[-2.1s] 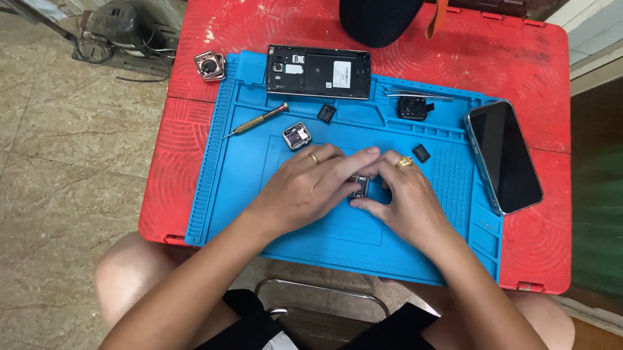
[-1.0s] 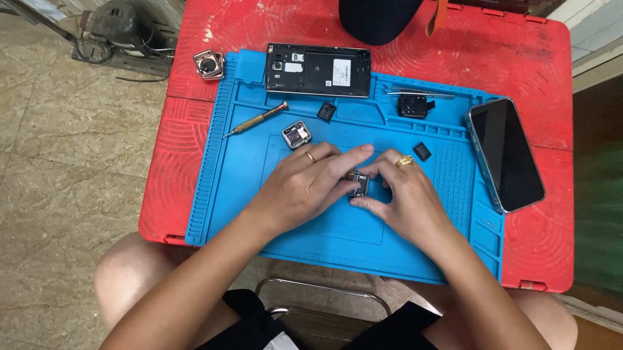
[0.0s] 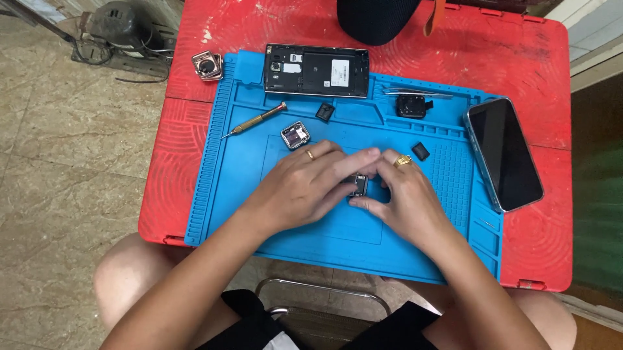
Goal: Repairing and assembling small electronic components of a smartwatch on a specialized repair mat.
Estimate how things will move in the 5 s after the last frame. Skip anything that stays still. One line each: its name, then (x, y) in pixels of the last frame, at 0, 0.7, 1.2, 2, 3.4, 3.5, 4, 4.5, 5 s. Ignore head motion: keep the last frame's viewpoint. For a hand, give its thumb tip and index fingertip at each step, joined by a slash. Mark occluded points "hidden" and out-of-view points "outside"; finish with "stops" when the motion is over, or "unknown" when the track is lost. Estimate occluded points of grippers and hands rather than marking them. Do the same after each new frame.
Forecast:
left hand: (355, 184)/(377, 151) (354, 181)/(372, 147) (355, 180)/(373, 148) (348, 170)/(349, 127) (345, 167)/(363, 129) (345, 169)/(359, 129) (345, 167)/(354, 121) stops
right hand: (353, 202)/(365, 180) (351, 203)/(362, 178) (351, 202)/(361, 176) (352, 202)/(358, 174) (348, 194)/(350, 185) stops

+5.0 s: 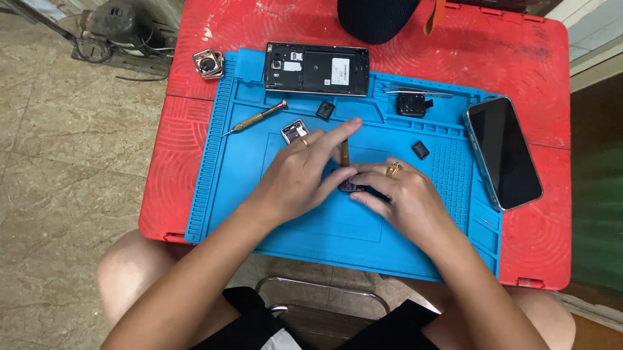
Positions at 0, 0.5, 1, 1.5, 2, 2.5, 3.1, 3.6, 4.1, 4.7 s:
gold precision screwdriver: (345, 157) (325, 144) (292, 126) (294, 124) (291, 122) (293, 119) (298, 124) (295, 118) (294, 124) (306, 129)
black smartwatch back cover: (411, 105) (411, 105) (411, 105) (411, 105) (411, 105) (411, 105) (409, 102) (381, 150) (358, 208) (358, 208)
left hand: (349, 167)/(356, 121) (335, 151)/(327, 98) (306, 135)/(277, 81) (309, 134)/(284, 81) (306, 133)/(281, 78) (306, 131)/(283, 74) (311, 135)/(294, 82) (304, 135)/(289, 78) (303, 140)/(294, 86) (310, 146)/(312, 92)
right hand: (348, 193)/(351, 185) (347, 188)/(349, 186) (343, 183)/(349, 177) (354, 181)/(360, 187) (358, 154)/(356, 152) (374, 132)/(370, 130) (410, 106)/(422, 98) (405, 137)/(408, 139) (375, 180)/(373, 175) (373, 179)/(354, 165)

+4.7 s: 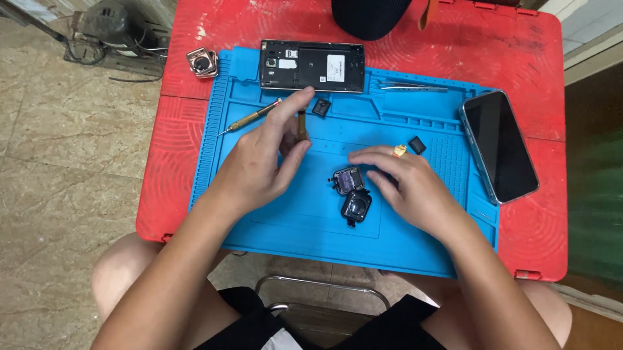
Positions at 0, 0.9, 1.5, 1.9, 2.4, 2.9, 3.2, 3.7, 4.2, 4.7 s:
gold precision screwdriver: (302, 127) (306, 129) (325, 148) (318, 138) (316, 135) (317, 135) (316, 137) (327, 147) (331, 155) (338, 172)
black smartwatch back cover: (356, 205) (410, 139) stops
left hand: (307, 144)/(307, 91) (317, 146)/(306, 92) (333, 156)/(330, 141) (327, 147)/(323, 131) (327, 144)/(320, 127) (330, 145)/(322, 128) (329, 147)/(322, 130) (341, 162)/(333, 139) (345, 165)/(336, 149) (350, 173)/(345, 161)
right hand: (370, 176)/(351, 162) (421, 132)/(427, 124) (347, 192)/(351, 167) (349, 193)/(350, 167) (350, 193)/(348, 168) (349, 192)/(343, 166) (349, 191)/(344, 167) (352, 189)/(344, 172) (356, 189)/(349, 171) (361, 188)/(353, 170)

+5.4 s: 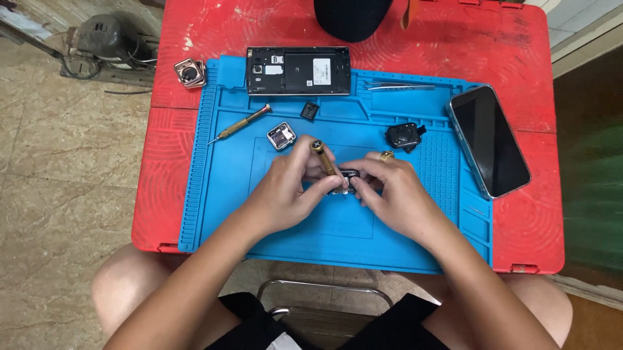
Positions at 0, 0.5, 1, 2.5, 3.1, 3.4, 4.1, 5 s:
open smartwatch body: (347, 179) (350, 173) (356, 168) (349, 177) (346, 178) (347, 175) (336, 188) (335, 187)
gold precision screwdriver: (327, 163) (328, 197) (335, 203) (324, 164) (321, 163) (308, 159) hidden (212, 130)
brown screwdriver with copper cap: (241, 123) (241, 123) (241, 123) (241, 123) (241, 123) (241, 123) (242, 123) (296, 135)
small purple and white watch circuit plate: (340, 191) (340, 197) (342, 196) (250, 159) stops
left hand: (342, 177)/(333, 160) (326, 196)/(335, 192) (334, 205)/(327, 202) (341, 188)/(336, 168) (333, 181)/(327, 178) (321, 183)/(316, 157) (240, 125)/(239, 118) (297, 148)/(295, 98)
right hand: (355, 179)/(343, 166) (362, 175)/(350, 159) (369, 173)/(358, 154) (351, 184)/(349, 160) (348, 190)/(340, 160) (346, 191)/(342, 162) (344, 202)/(334, 173) (341, 201)/(335, 167)

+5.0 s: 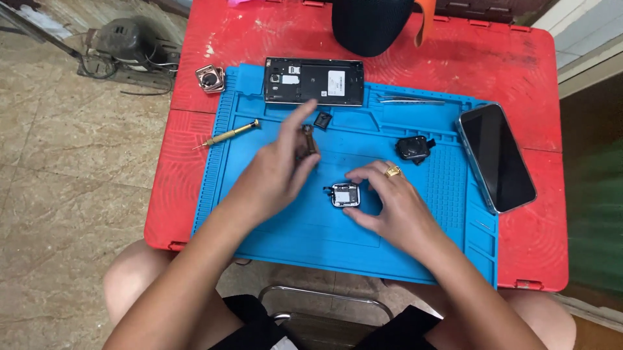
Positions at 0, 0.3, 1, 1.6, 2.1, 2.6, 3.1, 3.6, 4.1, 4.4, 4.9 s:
brown screwdriver with copper cap: (311, 144) (322, 157) (327, 160) (327, 161) (329, 163) (328, 162) (327, 163) (329, 163) (328, 163) (331, 164) (336, 167)
left hand: (311, 156)/(312, 109) (328, 165)/(333, 130) (331, 171)/(338, 136) (331, 171)/(340, 137) (331, 173)/(343, 136) (330, 173)/(342, 137) (329, 172)/(342, 136) (331, 173)/(343, 137) (330, 172)/(342, 136) (330, 174)/(348, 137) (342, 175)/(360, 140)

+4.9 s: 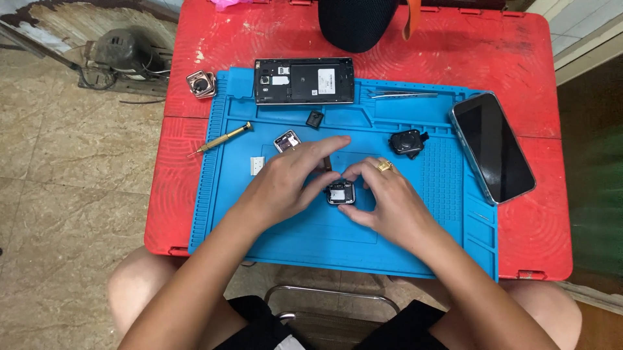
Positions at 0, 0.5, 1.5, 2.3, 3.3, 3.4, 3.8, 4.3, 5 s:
brown screwdriver with copper cap: (327, 164) (328, 167) (322, 152) (333, 160) (327, 155) (327, 154) (328, 155) (294, 123) (299, 133)
left hand: (333, 172)/(349, 136) (330, 172)/(350, 137) (327, 165)/(329, 120) (334, 174)/(352, 127) (331, 169)/(338, 126) (332, 168)/(339, 125) (333, 169)/(339, 125) (303, 133)/(303, 118) (306, 147)/(300, 109)

